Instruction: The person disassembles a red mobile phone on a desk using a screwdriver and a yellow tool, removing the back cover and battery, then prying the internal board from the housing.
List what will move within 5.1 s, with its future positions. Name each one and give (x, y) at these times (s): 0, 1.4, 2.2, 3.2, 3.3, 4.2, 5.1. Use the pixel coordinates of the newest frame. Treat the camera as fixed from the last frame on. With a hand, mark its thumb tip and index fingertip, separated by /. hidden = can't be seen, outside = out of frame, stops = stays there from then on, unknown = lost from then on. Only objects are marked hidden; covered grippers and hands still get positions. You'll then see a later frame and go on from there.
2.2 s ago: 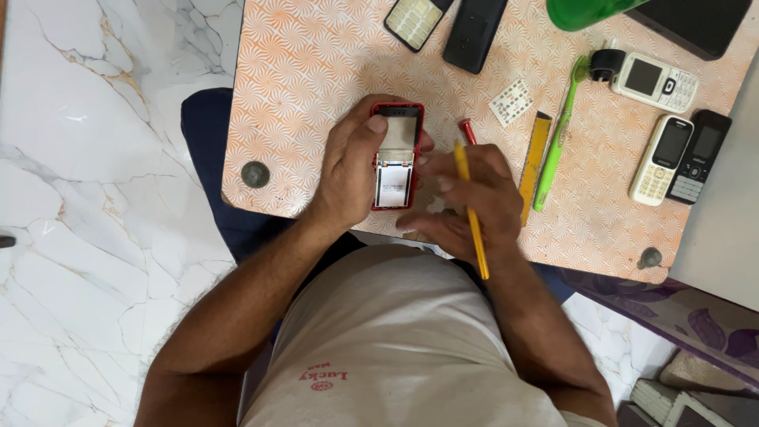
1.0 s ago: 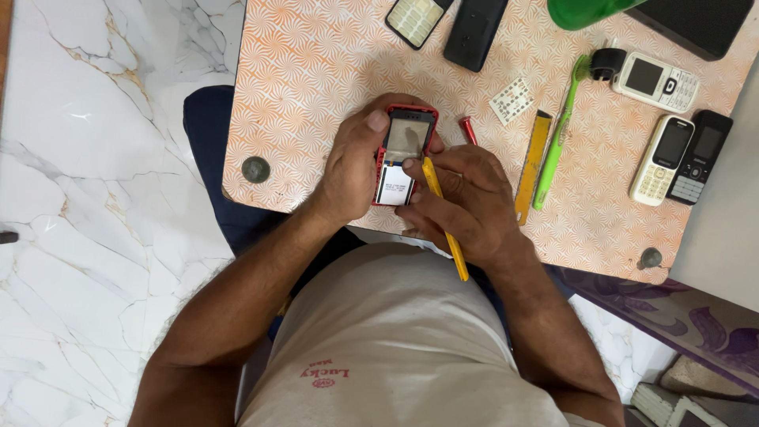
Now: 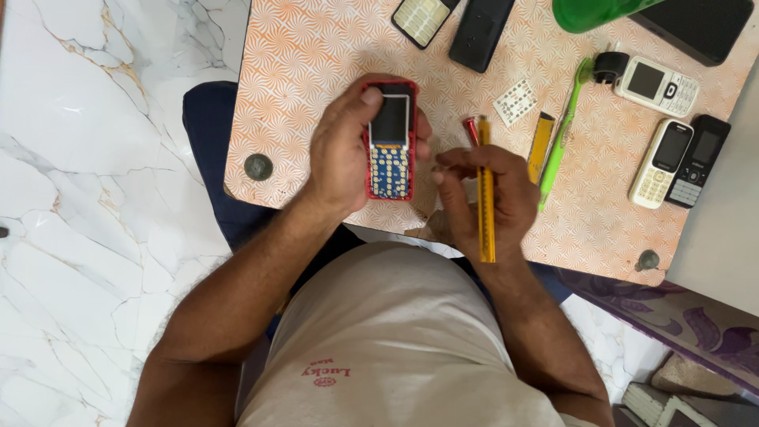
red phone housing: (390, 141) (382, 112) (385, 109) (388, 105) (388, 104) (390, 115) (407, 134)
phone circuit board with screen: (390, 146) (384, 116) (387, 114) (391, 109) (391, 108) (395, 118) (410, 140)
yellow utility knife: (486, 191) (466, 204) (486, 192) (438, 209) (429, 213) (527, 199) (587, 155)
left hand: (369, 89)/(409, 89) (338, 76)/(404, 80) (339, 70)/(411, 73) (351, 82)/(406, 65) (353, 83)/(402, 62) (373, 94)/(406, 75) (398, 106)/(424, 103)
right hand: (441, 170)/(471, 154) (439, 182)/(447, 176) (460, 173)/(468, 166) (409, 184)/(418, 178) (403, 190)/(408, 183) (452, 197)/(475, 192) (595, 133)/(590, 122)

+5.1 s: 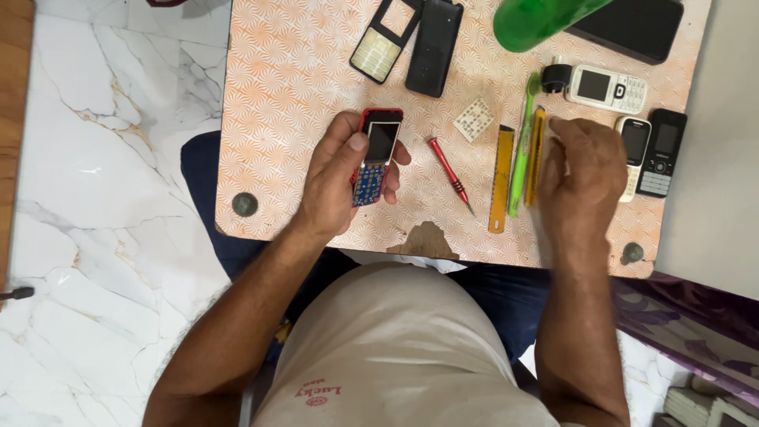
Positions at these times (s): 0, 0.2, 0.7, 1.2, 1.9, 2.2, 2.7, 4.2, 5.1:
red phone housing: (372, 158) (375, 158) (367, 150) (369, 148) (356, 139) (358, 137) (364, 141) (364, 146) (369, 148)
phone circuit board with screen: (376, 163) (377, 163) (375, 154) (377, 151) (365, 141) (369, 135) (380, 137) (380, 141) (386, 143)
yellow utility knife: (535, 157) (548, 135) (548, 135) (544, 145) (422, 217) (415, 210) (408, 188) (570, 167) (570, 167)
left hand: (358, 133)/(386, 127) (358, 135)/(381, 132) (361, 134)/(372, 127) (362, 133)/(379, 110) (346, 125)/(364, 102) (359, 137)/(361, 101) (378, 142)/(360, 105) (374, 140)/(365, 112) (380, 144)/(371, 108)
right hand: (560, 134)/(550, 124) (444, 176)/(462, 154) (467, 151)/(485, 140) (543, 156)/(555, 159) (418, 227)/(421, 204) (412, 219)/(412, 195) (422, 216)/(414, 187) (470, 187)/(492, 161) (385, 146)/(389, 131)

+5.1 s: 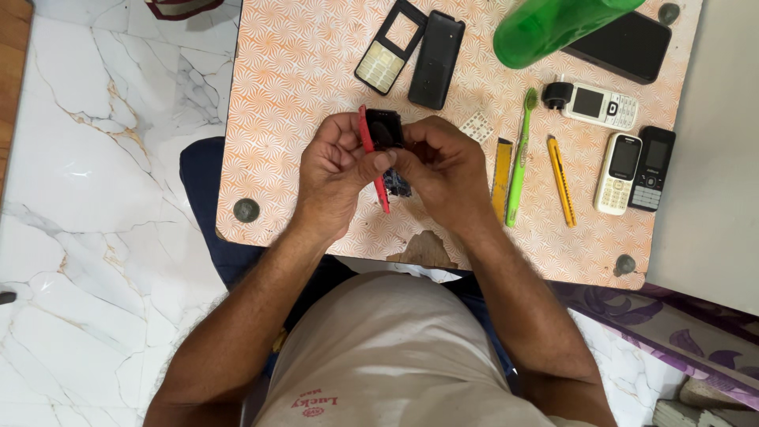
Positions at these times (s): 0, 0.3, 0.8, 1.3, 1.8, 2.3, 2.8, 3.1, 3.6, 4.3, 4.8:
red phone housing: (374, 159) (373, 159) (373, 168) (372, 171) (370, 169) (372, 170) (373, 171) (372, 173) (372, 179) (373, 182) (372, 186)
phone circuit board with screen: (390, 154) (395, 150) (415, 146) (413, 150) (405, 166) (406, 168) stops
left hand: (386, 156)/(376, 121) (381, 154)/(376, 122) (354, 137)/(370, 119) (358, 143)/(375, 119) (357, 142)/(378, 123) (359, 142)/(380, 126) (358, 142)/(380, 127) (359, 143)/(380, 125) (362, 144)/(384, 130) (365, 154)/(377, 126) (365, 169)/(373, 128)
right hand: (389, 158)/(393, 143) (397, 147)/(398, 138) (418, 137)/(414, 124) (418, 140)/(414, 129) (408, 157)/(407, 151) (412, 160)/(409, 150) (409, 163)/(407, 157) (412, 163)/(407, 152) (415, 164)/(410, 149) (417, 160)/(412, 149) (410, 164)/(409, 143)

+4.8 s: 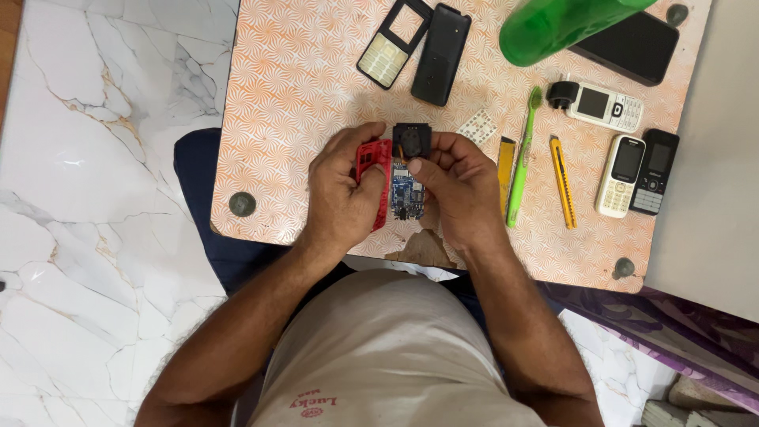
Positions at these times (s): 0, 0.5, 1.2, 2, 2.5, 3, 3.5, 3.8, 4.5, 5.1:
phone circuit board with screen: (409, 172) (408, 182) (414, 189) stops
red precision screwdriver: hidden hidden hidden (465, 157) (424, 102) (419, 99) stops
left hand: (369, 166)/(378, 125) (376, 162)/(375, 127) (372, 161)/(377, 131) (374, 162)/(380, 148) stops
right hand: (414, 163)/(414, 141) (406, 178)/(424, 140) (544, 178)/(563, 159) (469, 182)/(467, 162) (414, 106)/(418, 93) (410, 104)/(412, 92) (409, 104)/(410, 96) stops

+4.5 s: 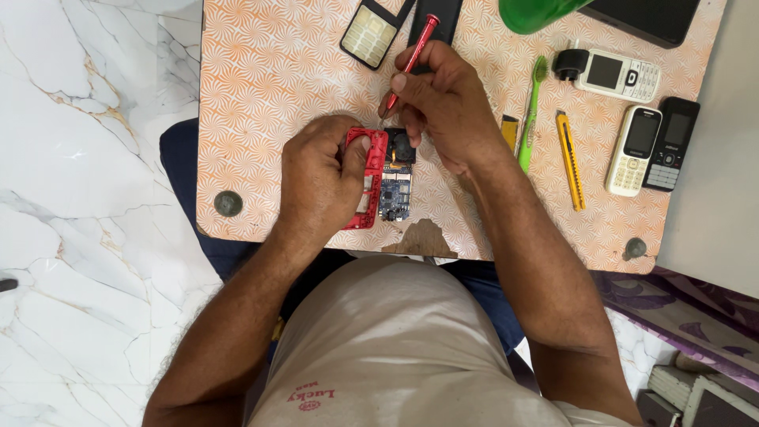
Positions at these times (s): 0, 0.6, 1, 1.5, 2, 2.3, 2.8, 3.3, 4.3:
red precision screwdriver: (407, 70) (407, 71) (408, 72) (407, 72) (467, 62) (407, 148) (399, 147) (392, 140) (430, 91)
right hand: (396, 75)/(400, 68) (396, 76)/(400, 70) (398, 77)/(400, 69) (395, 76)/(399, 70) (449, 98)/(441, 78) (377, 158)/(386, 145) (376, 146)/(385, 140) (372, 140)/(384, 137) (424, 91)/(417, 82)

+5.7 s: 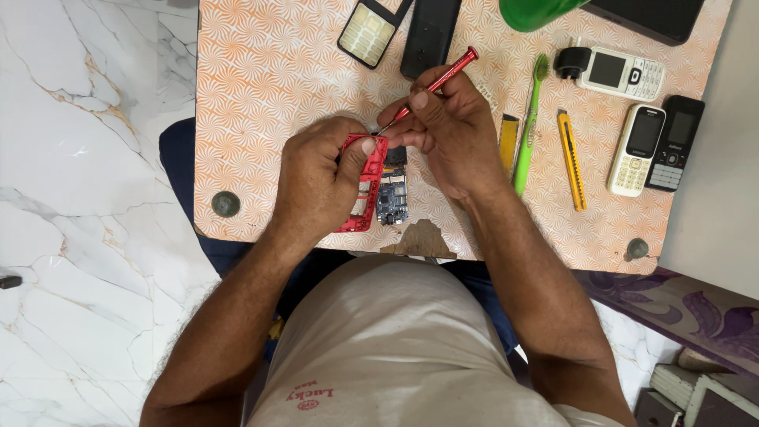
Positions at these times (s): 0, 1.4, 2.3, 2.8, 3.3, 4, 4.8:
red phone housing: (362, 183) (362, 183) (362, 186) (362, 183) (358, 185) (345, 176) (345, 162)
red precision screwdriver: (427, 91) (425, 93) (423, 95) (422, 95) (469, 71) (531, 145) (509, 118)
left hand: (371, 141)/(363, 147) (372, 139)/(363, 146) (372, 139)/(365, 149) (371, 139)/(363, 145) (368, 138)/(360, 144) (348, 123)/(353, 129) (321, 108)/(342, 100)
right hand: (423, 89)/(414, 82) (422, 90)/(413, 82) (415, 91)/(408, 90) (407, 98)/(403, 94) (467, 64)/(454, 62) (516, 149)/(541, 112) (363, 187)/(368, 156)

